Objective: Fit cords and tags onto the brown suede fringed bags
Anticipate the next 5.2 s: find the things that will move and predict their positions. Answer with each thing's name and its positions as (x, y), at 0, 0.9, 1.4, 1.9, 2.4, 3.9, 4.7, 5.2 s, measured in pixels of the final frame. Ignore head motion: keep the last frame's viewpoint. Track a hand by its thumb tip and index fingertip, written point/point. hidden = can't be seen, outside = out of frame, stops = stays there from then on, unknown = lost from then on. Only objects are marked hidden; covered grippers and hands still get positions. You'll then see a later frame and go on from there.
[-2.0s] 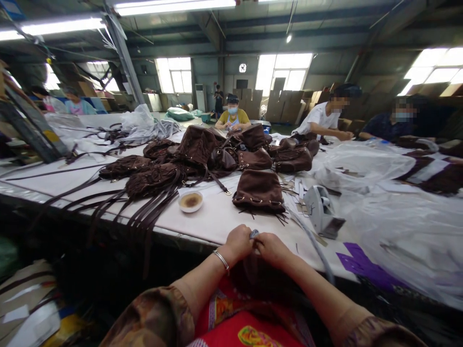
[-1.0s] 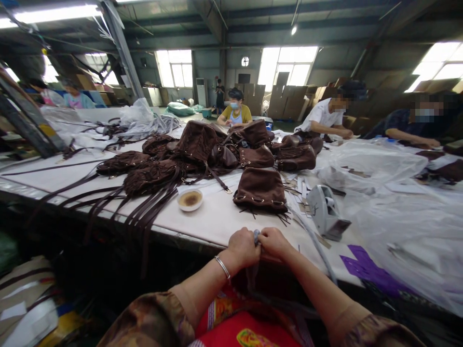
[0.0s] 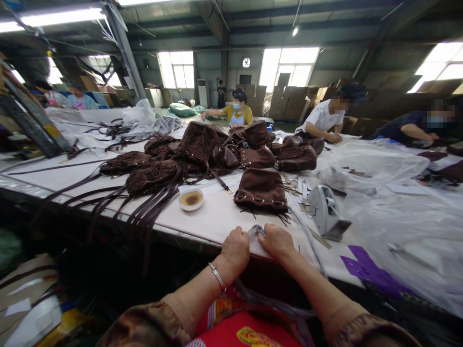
long strap in gray-white wrapping: (255, 232) (260, 232) (261, 228) (260, 228) (261, 234) (262, 240) (259, 235) (261, 236)
left hand: (242, 243)/(245, 241) (263, 237)/(257, 238) (261, 233)/(255, 232) (258, 231)/(256, 230) (267, 243)/(260, 243) (270, 249)/(258, 246) (254, 240)/(250, 240) (263, 242)/(256, 239)
right hand: (261, 233)/(266, 234) (264, 228)/(266, 238) (266, 232)/(265, 237) (265, 230)/(263, 231) (262, 234)/(265, 240) (272, 247)/(270, 254) (259, 239)/(266, 238) (266, 242)/(264, 238)

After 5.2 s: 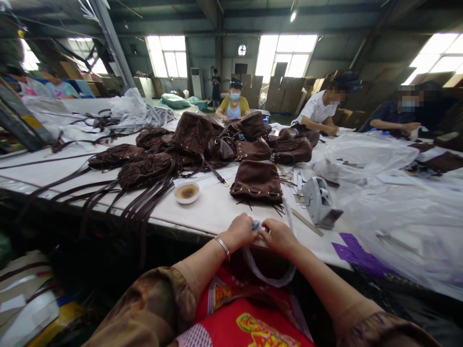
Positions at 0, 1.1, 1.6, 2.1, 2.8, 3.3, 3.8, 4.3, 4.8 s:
left hand: (259, 233)/(252, 230) (257, 230)/(255, 229) (249, 228)/(245, 229) (253, 229)/(253, 228) (254, 231)/(254, 231) (254, 242)/(253, 240) (256, 239)/(253, 239) (254, 239)/(254, 237) (258, 238)/(256, 240)
right hand: (262, 232)/(260, 229) (261, 233)/(257, 226) (252, 230)/(260, 230) (262, 241)/(259, 230) (260, 240)/(258, 229) (255, 234)/(262, 233) (261, 241)/(258, 235) stops

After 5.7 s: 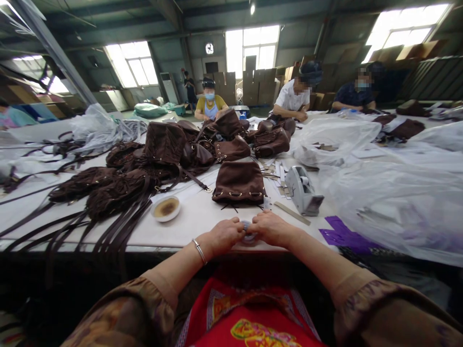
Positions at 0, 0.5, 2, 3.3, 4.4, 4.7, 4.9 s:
long strap in gray-white wrapping: (247, 230) (247, 229) (240, 228) (241, 232) (249, 239) stops
flat tan strip: (292, 213) (292, 213) (288, 214) (251, 236) (260, 234) (258, 237) (259, 238)
left hand: (239, 239)/(245, 240) (252, 240)/(247, 240) (233, 220)/(236, 224) (237, 225)/(240, 229) (245, 233)/(249, 239) (248, 237)/(251, 244) (249, 238)/(252, 246)
right hand: (255, 236)/(252, 235) (253, 239)/(252, 236) (286, 214)/(282, 212) (257, 239)/(262, 251) (253, 240)/(252, 236) (254, 242)/(256, 246) (253, 241)/(258, 246)

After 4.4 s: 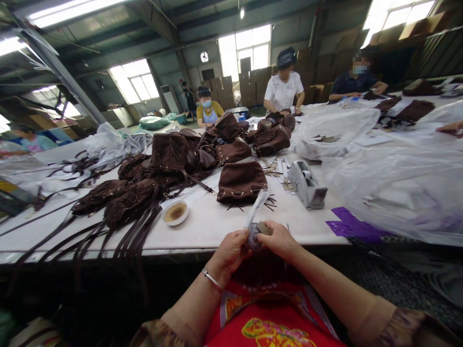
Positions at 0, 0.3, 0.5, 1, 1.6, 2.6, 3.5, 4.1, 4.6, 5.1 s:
flat tan strip: (265, 229) (264, 233) (265, 233) (267, 231) (267, 233) hidden (263, 273) (265, 274) (266, 268) (264, 265)
left hand: (249, 229)/(255, 235) (252, 233)/(257, 239) (254, 233)/(257, 241) (253, 232)/(258, 239) (247, 227)/(252, 229) (257, 231)/(257, 241) (258, 246)/(258, 243) (255, 239)/(256, 247) (253, 239)/(255, 243) (249, 239)/(251, 240)
right hand: (258, 236)/(258, 233) (259, 237)/(262, 241) (258, 236)/(264, 241) (260, 235)/(261, 237) (263, 231)/(267, 241) (259, 236)/(260, 244) (258, 232)/(259, 233) (258, 233)/(258, 233) stops

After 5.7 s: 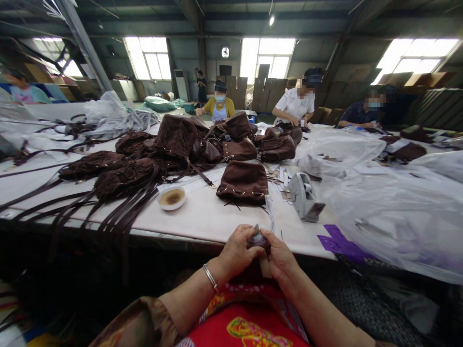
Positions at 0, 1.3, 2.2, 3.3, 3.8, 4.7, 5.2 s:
long strap in gray-white wrapping: (258, 239) (252, 245) (252, 240) (253, 244) (251, 243) (251, 249) (253, 242)
left hand: (259, 250)/(263, 234) (257, 251)/(260, 246) (258, 246)/(257, 245) (260, 249)/(258, 251) (259, 250)/(251, 257) (257, 256)/(253, 260) (260, 250)/(259, 252)
right hand: (259, 230)/(257, 230) (259, 241)/(253, 249) (257, 236)/(251, 240) (256, 239)/(256, 244) (256, 247)/(256, 252) (258, 243)/(257, 250) (262, 251)/(252, 244)

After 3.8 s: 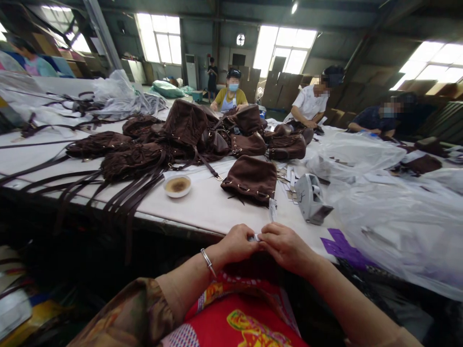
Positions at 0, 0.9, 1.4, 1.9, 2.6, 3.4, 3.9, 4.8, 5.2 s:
long strap in gray-white wrapping: (256, 238) (256, 243) (259, 237) (260, 224) (252, 219) (254, 212) (253, 214) (249, 217) (250, 217)
left hand: (265, 245)/(255, 251) (262, 251)/(257, 255) (266, 246)/(264, 247) (264, 230)/(264, 231) (253, 227)/(255, 225) (254, 222)/(256, 223) (253, 223)/(256, 225) (251, 225)/(251, 228) (251, 226)/(251, 229)
right hand: (262, 242)/(261, 247) (263, 239)/(262, 245) (268, 247)/(258, 239) (269, 235)/(260, 230) (256, 229)/(252, 224) (277, 215)/(272, 212) (324, 198)/(326, 201) (319, 217)/(322, 223) (253, 220)/(254, 230)

